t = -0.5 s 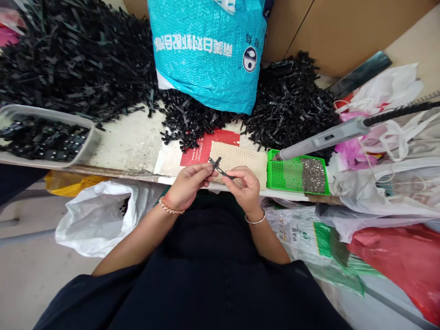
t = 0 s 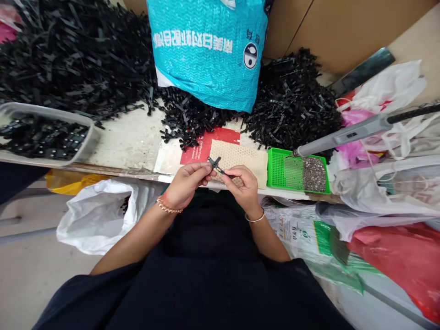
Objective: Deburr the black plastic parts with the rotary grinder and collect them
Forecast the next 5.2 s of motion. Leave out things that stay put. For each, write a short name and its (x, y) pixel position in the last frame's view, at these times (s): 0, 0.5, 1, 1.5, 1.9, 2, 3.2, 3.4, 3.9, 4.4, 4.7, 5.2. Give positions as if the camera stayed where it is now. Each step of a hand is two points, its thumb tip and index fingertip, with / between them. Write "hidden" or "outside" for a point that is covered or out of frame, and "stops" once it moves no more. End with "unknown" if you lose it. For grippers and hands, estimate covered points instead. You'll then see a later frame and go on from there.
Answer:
black plastic strip: (220, 170) (215, 171) (162, 167) (184, 169) (211, 174) (213, 176) (221, 193) (225, 193) (241, 184) (252, 182) (254, 179) (256, 168)
black plastic strip with holes: (216, 165) (213, 167) (157, 163) hidden hidden hidden hidden hidden hidden hidden hidden hidden
small black plastic piece: hidden hidden (191, 143) (192, 151) (200, 160) (205, 163) (218, 172) (222, 173) (241, 170) (253, 167) (254, 164) (254, 156)
left hand: (216, 168)/(214, 170) (212, 163)/(208, 169) (157, 158)/(157, 165) (177, 159)/(179, 165) (206, 167)/(206, 173) (210, 170)/(209, 176) (223, 188)/(219, 190) (227, 188)/(223, 190) (248, 181)/(237, 185) (260, 177)/(247, 181) (261, 173)/(248, 178) (260, 162)/(244, 160)
right hand: (223, 177)/(223, 174) (219, 179)/(218, 174) (195, 146)/(192, 141) (204, 157)/(195, 156) (212, 169)/(210, 161) (216, 171)/(214, 158) (221, 169)/(219, 164) (225, 170)/(222, 164) (244, 175)/(242, 164) (256, 170)/(251, 163) (258, 166)/(253, 160) (260, 160)/(255, 157)

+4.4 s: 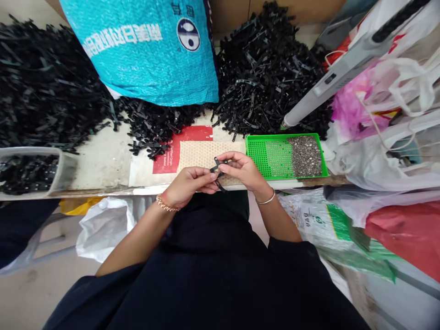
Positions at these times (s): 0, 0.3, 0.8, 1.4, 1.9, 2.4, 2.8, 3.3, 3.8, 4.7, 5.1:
black plastic strip: (219, 182) (220, 178) (221, 165) (218, 155) (226, 160) stops
small black plastic piece: (217, 165) (218, 161) (218, 152) (208, 148) hidden hidden hidden hidden hidden hidden hidden
grey corded rotary tool: (327, 85) (327, 85) (327, 85) (327, 85) (309, 90) (321, 146) (318, 146) (320, 145) (315, 144) (275, 117) (275, 118)
left hand: (221, 176)/(216, 181) (222, 171)/(217, 177) (221, 158)/(210, 157) (221, 152)/(214, 156) (232, 155)/(225, 157) (231, 158)/(225, 158) (233, 158)/(225, 158) stops
right hand: (218, 167)/(218, 160) (221, 163)/(220, 156) (222, 156)/(221, 152) (233, 159)/(237, 140) (268, 108)/(287, 82) (294, 140)/(296, 138) (291, 140)/(294, 138) (291, 141)/(293, 139) (287, 142)/(290, 140) (245, 111)/(249, 112) (245, 113)/(247, 113)

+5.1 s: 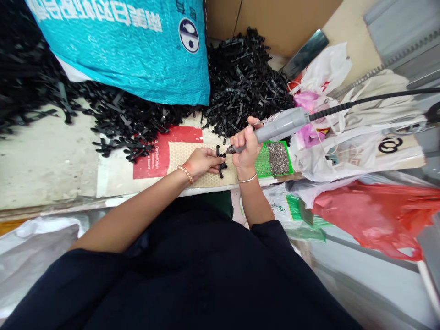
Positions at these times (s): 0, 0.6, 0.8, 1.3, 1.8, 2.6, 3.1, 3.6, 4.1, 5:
grey corded rotary tool: (272, 129) (262, 129) (255, 125) (299, 149) (294, 148) (298, 146) (275, 140) (272, 141) (264, 144) (295, 142)
right hand: (252, 123)/(246, 121) (236, 128)/(237, 129) (229, 129)/(228, 129) (280, 143)/(279, 140) (275, 143)/(273, 138) (278, 136)/(271, 133) (251, 135)/(249, 133) (248, 136)/(244, 136) (237, 145)/(236, 144) (276, 138)/(275, 136)

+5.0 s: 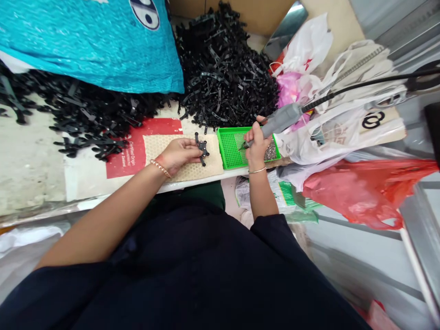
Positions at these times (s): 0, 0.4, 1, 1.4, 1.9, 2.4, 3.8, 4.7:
grey corded rotary tool: (276, 124) (274, 125) (274, 125) (274, 125) (274, 126) (284, 125) (246, 116) (244, 117)
right hand: (256, 122)/(257, 120) (254, 124)/(254, 120) (255, 123)/(255, 122) (253, 124)/(254, 123) (254, 124)/(254, 123) (261, 120)/(263, 114) (219, 113)/(218, 112) (218, 115)/(217, 113)

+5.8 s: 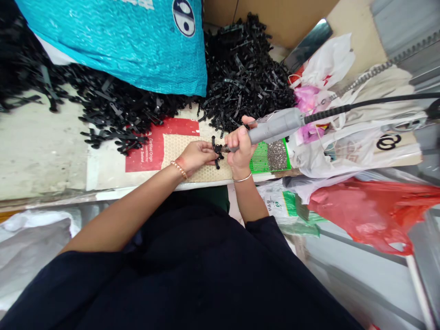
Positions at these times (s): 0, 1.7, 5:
grey corded rotary tool: (268, 127) (259, 149) hidden
left hand: (222, 158)/(217, 151) (225, 159)/(219, 151) outside
right hand: (241, 124)/(241, 121) (260, 140)/(263, 129) unknown

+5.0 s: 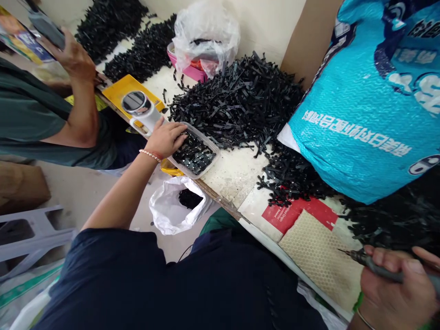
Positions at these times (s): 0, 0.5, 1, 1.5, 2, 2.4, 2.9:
grey corded rotary tool: hidden (392, 256) (384, 272) stops
left hand: (186, 137)/(191, 130) (180, 130)/(182, 126) (179, 134)/(183, 134) stops

